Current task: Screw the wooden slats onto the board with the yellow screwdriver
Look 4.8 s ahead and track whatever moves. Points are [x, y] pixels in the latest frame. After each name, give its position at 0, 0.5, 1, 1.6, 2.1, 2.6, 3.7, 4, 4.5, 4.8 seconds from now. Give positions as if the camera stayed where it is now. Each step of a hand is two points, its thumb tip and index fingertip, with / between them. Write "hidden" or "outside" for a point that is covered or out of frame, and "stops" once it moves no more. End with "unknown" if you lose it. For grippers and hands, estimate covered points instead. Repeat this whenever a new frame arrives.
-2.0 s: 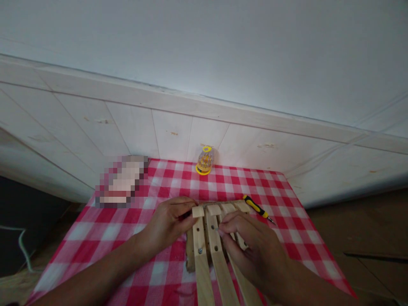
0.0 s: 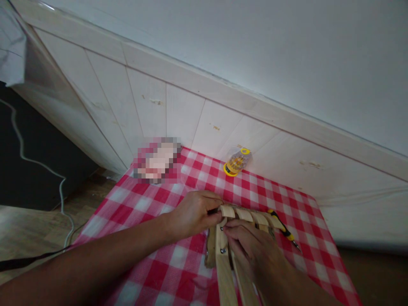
left hand: [223, 211]/[220, 219] [223, 211]/[221, 219] [222, 211]/[222, 219] [222, 212]/[223, 219] [222, 212]/[223, 218] [222, 212]/[223, 218] [223, 214]/[227, 217] [222, 215]/[226, 217] [224, 213]/[227, 218] [225, 213]/[230, 216]

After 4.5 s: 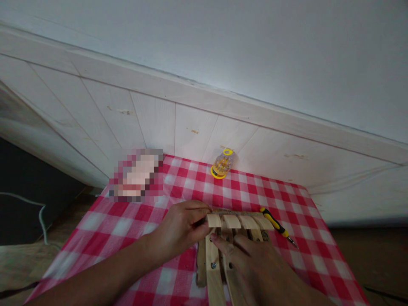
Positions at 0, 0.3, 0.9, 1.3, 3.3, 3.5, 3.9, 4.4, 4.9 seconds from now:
yellow and black screwdriver: [277, 226] [277, 226] [277, 226] [277, 226] outside [243, 253] [226, 250] [227, 248] [228, 244]
right hand: [232, 277]/[209, 238] [234, 277]/[207, 236] [239, 279]/[207, 236] [247, 269]/[212, 235] outside [243, 248]/[246, 217] [229, 247]/[225, 225] [229, 246]/[225, 223] [233, 241]/[229, 219]

